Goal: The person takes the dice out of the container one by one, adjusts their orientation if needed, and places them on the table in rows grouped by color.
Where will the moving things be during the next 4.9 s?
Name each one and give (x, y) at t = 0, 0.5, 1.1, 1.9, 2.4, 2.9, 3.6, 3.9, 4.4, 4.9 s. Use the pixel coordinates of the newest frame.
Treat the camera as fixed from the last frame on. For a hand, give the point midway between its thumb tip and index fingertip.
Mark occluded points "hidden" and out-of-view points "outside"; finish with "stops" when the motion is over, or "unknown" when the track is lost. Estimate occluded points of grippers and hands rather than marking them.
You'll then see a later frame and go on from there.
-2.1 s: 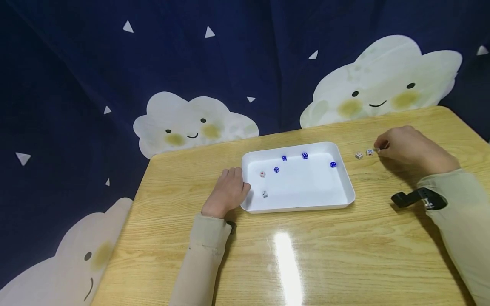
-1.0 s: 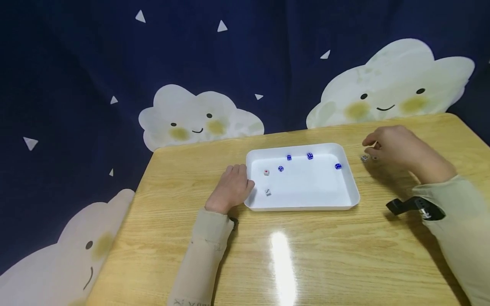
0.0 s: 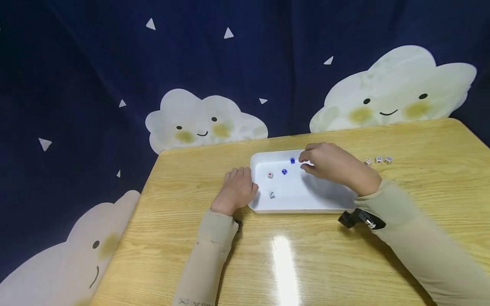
white die: (272, 195) (272, 195) (272, 195) (272, 195) (272, 192) (273, 193) (272, 192) (274, 189) (279, 184) (285, 176)
right hand: (305, 167) (286, 178) (275, 188) (274, 193) (273, 196) (273, 196) (278, 194) (279, 192) (282, 186) (289, 179)

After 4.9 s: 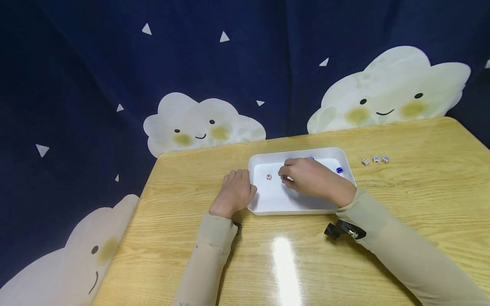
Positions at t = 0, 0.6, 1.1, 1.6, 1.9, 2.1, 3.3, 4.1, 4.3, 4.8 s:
white die: (283, 178) (305, 171) (319, 169) (329, 165) (337, 158) (342, 157) (362, 153) (369, 152) (371, 152) (380, 152)
right hand: (287, 180) (308, 175) (321, 172) (332, 167) (338, 160) (343, 158) (362, 153) (370, 151) (373, 151) (382, 150)

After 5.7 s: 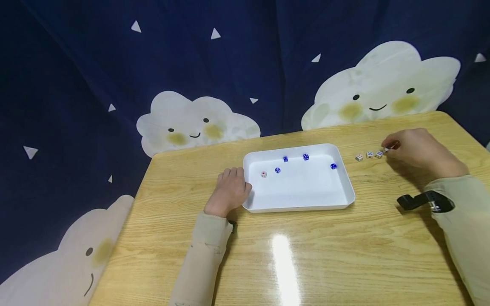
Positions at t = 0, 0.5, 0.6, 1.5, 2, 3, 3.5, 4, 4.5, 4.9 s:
right hand: (389, 148) (390, 151) (390, 151) (376, 145) (360, 146) (303, 147) (280, 157) (265, 170) (264, 174) (265, 174)

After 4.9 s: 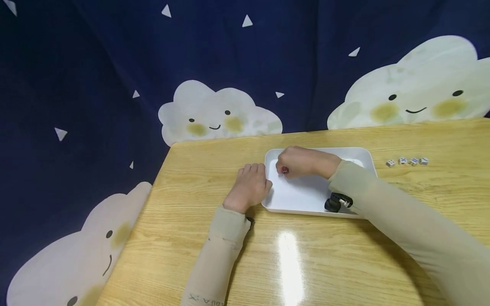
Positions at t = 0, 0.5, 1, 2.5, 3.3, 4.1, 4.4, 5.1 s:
white die with red pip: (284, 170) (292, 163) (309, 159) (379, 150) (382, 159) (378, 162) stops
right hand: (287, 173) (294, 166) (312, 162) (379, 153) (381, 158) (378, 162) stops

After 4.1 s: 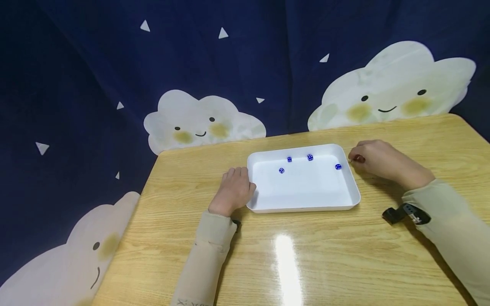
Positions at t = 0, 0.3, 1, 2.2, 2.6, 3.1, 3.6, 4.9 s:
right hand: (353, 160) (353, 162) (354, 161) (340, 160) (335, 164) (334, 167) (333, 169) (337, 165)

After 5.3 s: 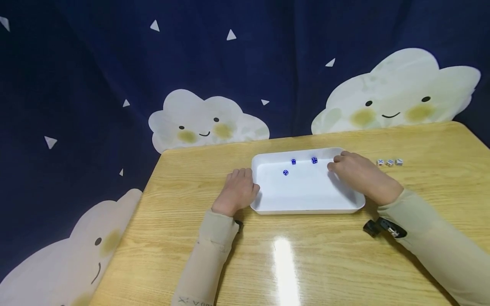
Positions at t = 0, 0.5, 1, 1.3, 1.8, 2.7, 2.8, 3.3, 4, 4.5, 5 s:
blue die: hidden hidden (340, 169) (343, 167) (349, 162) (363, 159) (364, 159) (364, 161) (363, 166) (362, 170) (361, 171)
right hand: (338, 170) (334, 170) (339, 170) (342, 169) (348, 166) (360, 162) (361, 162) (360, 166) (360, 171) (358, 177) (359, 178)

